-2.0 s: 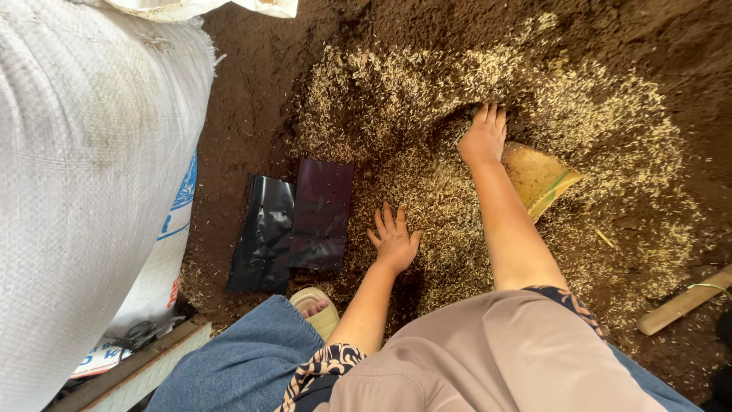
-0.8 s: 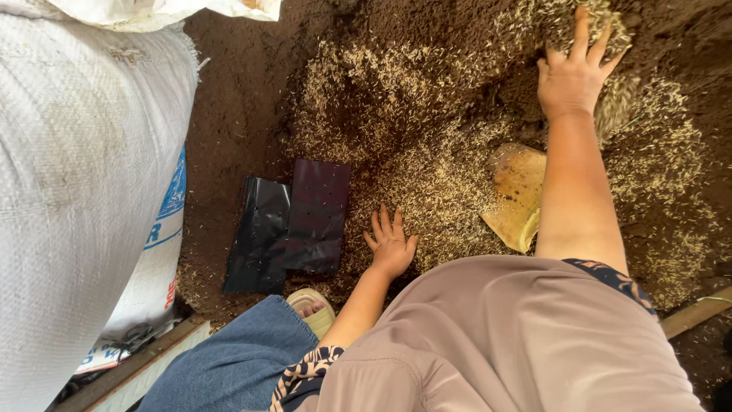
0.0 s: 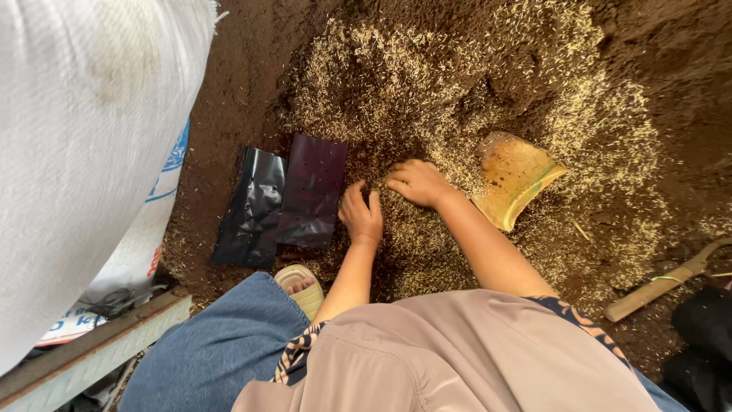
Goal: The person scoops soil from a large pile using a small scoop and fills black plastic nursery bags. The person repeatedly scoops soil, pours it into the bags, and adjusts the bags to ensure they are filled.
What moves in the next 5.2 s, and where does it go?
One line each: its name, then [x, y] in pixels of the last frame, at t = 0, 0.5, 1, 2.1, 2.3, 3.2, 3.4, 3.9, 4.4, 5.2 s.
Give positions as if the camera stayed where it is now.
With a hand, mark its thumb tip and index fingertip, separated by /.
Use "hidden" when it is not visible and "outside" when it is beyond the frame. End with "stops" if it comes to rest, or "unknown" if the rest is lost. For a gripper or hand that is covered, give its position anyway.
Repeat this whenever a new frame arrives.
black plastic nursery bag: [312, 191] [312, 191] [312, 191] [307, 166] [359, 185] [424, 217] [421, 220] [426, 221] [422, 223] [537, 220]
flat black plastic nursery bag: hidden hidden hidden [308, 156] [358, 171] [421, 201] [418, 205] [415, 202] [409, 202] [231, 162]
left hand: [375, 193]/[360, 182] [404, 179]/[386, 162] [422, 211]/[408, 185] [312, 188]/[301, 183] [359, 182]/[349, 168] [405, 193]/[412, 178] [403, 190]/[415, 182] [403, 199]/[409, 196] [402, 197]/[404, 194] [221, 190]/[178, 220]
right hand: [388, 180]/[389, 176] [447, 150]/[455, 129] [445, 203]/[445, 181] [411, 212]/[418, 191] [374, 222]/[373, 201] [417, 216]/[414, 212] [407, 225]/[410, 214] [424, 206]/[418, 204] [447, 193]/[438, 182] [574, 189]/[565, 185]

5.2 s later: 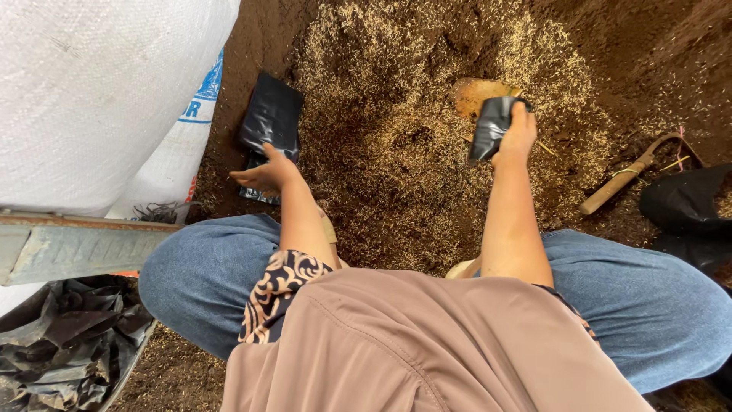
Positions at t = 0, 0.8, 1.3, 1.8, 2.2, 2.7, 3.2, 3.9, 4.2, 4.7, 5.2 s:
black plastic nursery bag: [492, 128] [403, 131] [398, 130] [392, 121] [403, 126] [417, 125] [420, 142] [401, 133] [396, 140] [400, 160] [412, 164]
flat black plastic nursery bag: [271, 117] [286, 126] stops
left hand: [262, 143]/[229, 167] [392, 132]/[402, 138] [400, 122]/[398, 126] [402, 122]/[405, 122] [374, 116]/[379, 116] [358, 124]/[364, 125] [402, 141]/[398, 130] [384, 143]/[379, 138] [356, 142]/[349, 140] [378, 153]/[371, 143] [388, 165]/[385, 148]
right hand: [516, 107]/[511, 111] [435, 114]/[439, 111] [400, 116]/[404, 121] [416, 109]/[408, 115] [428, 125]/[431, 116] [479, 119]/[476, 117] [439, 117]/[441, 108] [428, 142]/[430, 132] [441, 146]/[441, 135] [421, 151]/[422, 142] [434, 146]/[438, 132]

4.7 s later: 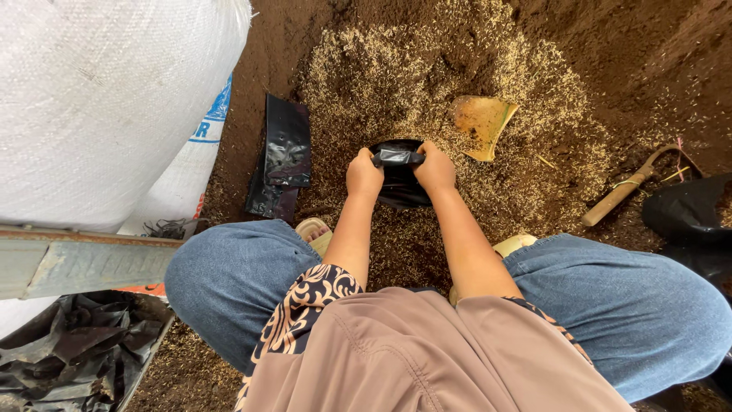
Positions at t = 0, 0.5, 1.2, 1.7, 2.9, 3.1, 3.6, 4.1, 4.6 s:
black plastic nursery bag: [399, 172] [412, 175] [400, 175] [425, 129] [410, 134] [420, 132] [425, 132] [405, 134] [369, 127]
left hand: [377, 166]/[370, 156] [387, 177]/[384, 161] [365, 172]/[356, 166] [403, 155]/[394, 144] [390, 146]/[390, 150] [390, 147]/[389, 154] [397, 157]/[395, 157] [357, 113]/[365, 137] [352, 129]/[347, 130]
right hand: [420, 163]/[421, 154] [432, 158]/[436, 144] [432, 173]/[435, 154] [406, 140]/[410, 150] [425, 130]/[423, 131] [443, 123]/[442, 124] [438, 122]/[439, 119] [389, 172]/[385, 158] [394, 144]/[398, 138]

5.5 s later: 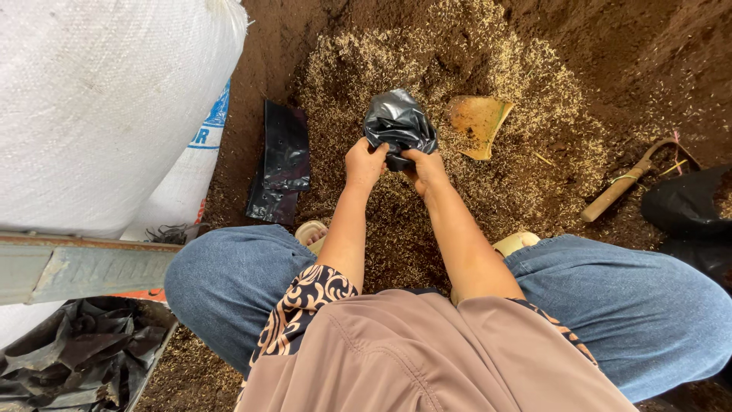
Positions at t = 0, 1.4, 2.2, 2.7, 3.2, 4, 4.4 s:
yellow plastic scoop: [478, 124] [484, 114] [488, 138] [468, 139] [458, 155] [450, 139] [450, 139]
black plastic nursery bag: [399, 128] [353, 110] [329, 119] stops
left hand: [387, 144]/[382, 149] [340, 134]/[331, 133] [375, 189]/[353, 196] [401, 167]/[379, 168] [447, 158]/[429, 153] [384, 132]/[384, 122] [370, 173]/[372, 163]
right hand: [405, 150]/[409, 141] [473, 116]/[471, 112] [518, 151]/[521, 132] [500, 149]/[492, 131] [481, 173]/[481, 161] [381, 185]/[396, 209] [252, 206]/[242, 220]

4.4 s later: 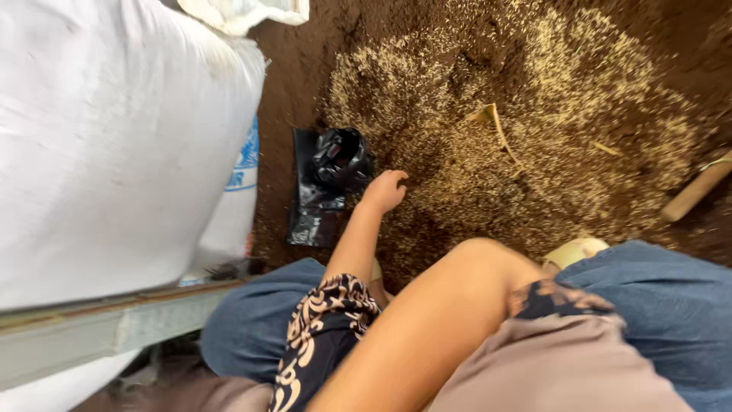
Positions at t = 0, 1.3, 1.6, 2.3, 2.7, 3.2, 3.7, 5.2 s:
yellow plastic scoop: [489, 140] [493, 151] [505, 155] [476, 156] [462, 145] [418, 141] [523, 130] [492, 147]
black plastic nursery bag: [341, 159] [417, 167] [400, 157] [423, 159] [416, 162] [391, 180] [402, 193] [422, 193]
left hand: [403, 188]/[404, 177] [397, 175]/[374, 173] [376, 160]/[369, 157] [419, 165]/[418, 150] [423, 178]/[422, 165] [404, 188]/[388, 183] [399, 180]/[373, 175] [407, 183]/[391, 167]
right hand: [266, 315]/[263, 313] [507, 150]/[515, 134] [525, 148]/[533, 145] [489, 146]/[493, 152] [455, 145]/[495, 141] [402, 164]/[439, 125] [533, 135]/[564, 100] [505, 151]/[523, 129]

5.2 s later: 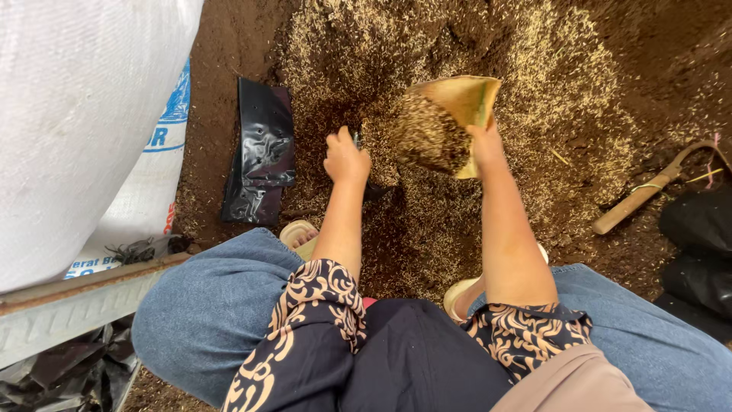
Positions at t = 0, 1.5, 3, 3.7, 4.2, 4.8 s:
yellow plastic scoop: [454, 124] [480, 128] stops
black plastic nursery bag: [377, 166] [373, 163] [401, 134] [401, 125] [403, 138] [399, 152]
left hand: [360, 151]/[344, 130] [345, 149]/[342, 143] [372, 139]/[365, 142] [368, 134]/[355, 121] [367, 174]/[367, 168] [376, 134]/[378, 159]
right hand: [466, 130]/[486, 109] [394, 164]/[406, 158] [445, 119]/[445, 126] [407, 143]/[413, 148] [423, 136]/[425, 148] [409, 139]/[397, 147]

